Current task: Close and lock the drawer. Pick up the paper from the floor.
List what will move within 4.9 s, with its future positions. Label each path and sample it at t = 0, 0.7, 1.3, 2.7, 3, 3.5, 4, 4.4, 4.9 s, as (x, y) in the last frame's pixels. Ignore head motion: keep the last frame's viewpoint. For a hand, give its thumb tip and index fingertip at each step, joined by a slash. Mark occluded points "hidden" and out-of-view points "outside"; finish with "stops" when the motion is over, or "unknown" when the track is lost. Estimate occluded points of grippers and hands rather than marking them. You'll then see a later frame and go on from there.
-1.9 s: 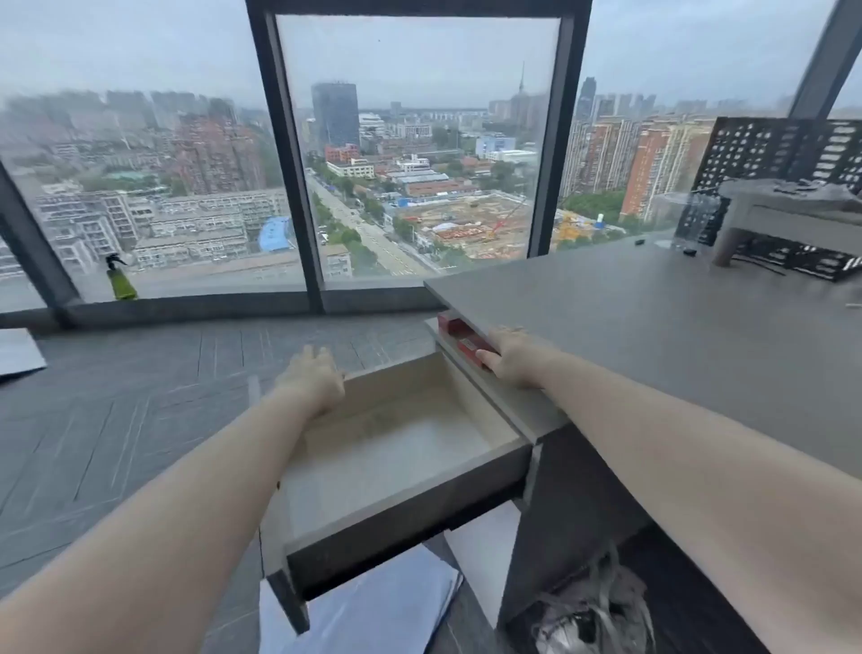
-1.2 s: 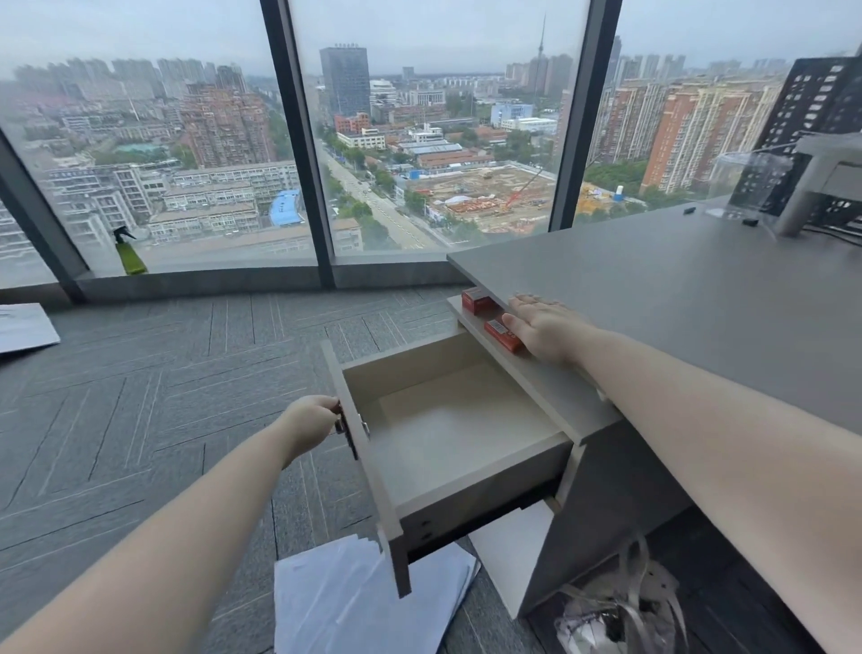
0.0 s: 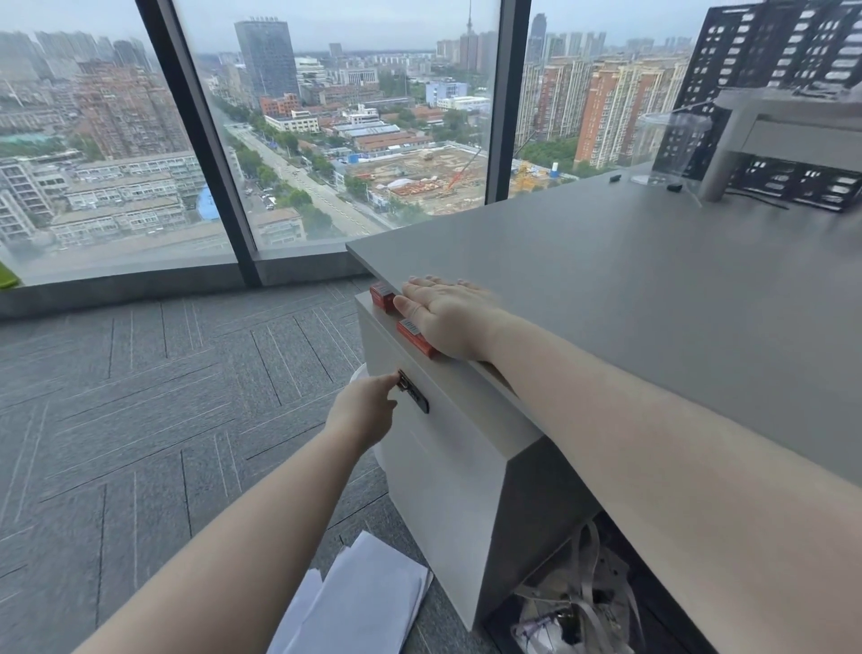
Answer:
stack of white paper sheets: (353, 603) (353, 603) (353, 603) (353, 603) outside outside (314, 623) (296, 541) (197, 391)
left hand: (387, 395)/(396, 372) (394, 378)/(390, 393) (379, 391)/(369, 377) (278, 620)/(259, 600) outside (286, 641)/(247, 653) (293, 618)/(290, 608) (269, 568)/(268, 556) (162, 422)/(161, 410)
right hand: (399, 297)/(403, 280) (397, 297)/(401, 281) (401, 304)/(405, 280) (341, 579)/(355, 568) (365, 614)/(387, 593) (351, 623)/(371, 608) (353, 604)/(384, 573) (327, 547)/(341, 518) (254, 395)/(254, 386)

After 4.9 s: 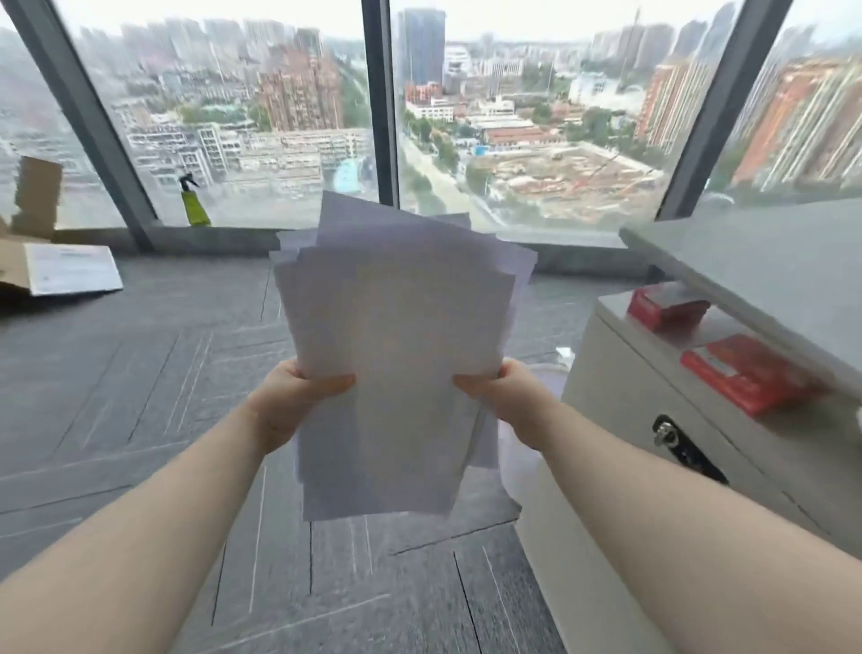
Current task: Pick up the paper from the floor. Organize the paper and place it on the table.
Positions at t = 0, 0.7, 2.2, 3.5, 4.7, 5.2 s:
stack of white paper sheets: (397, 361) outside outside outside outside outside
left hand: (360, 390)/(359, 375) outside outside outside outside outside

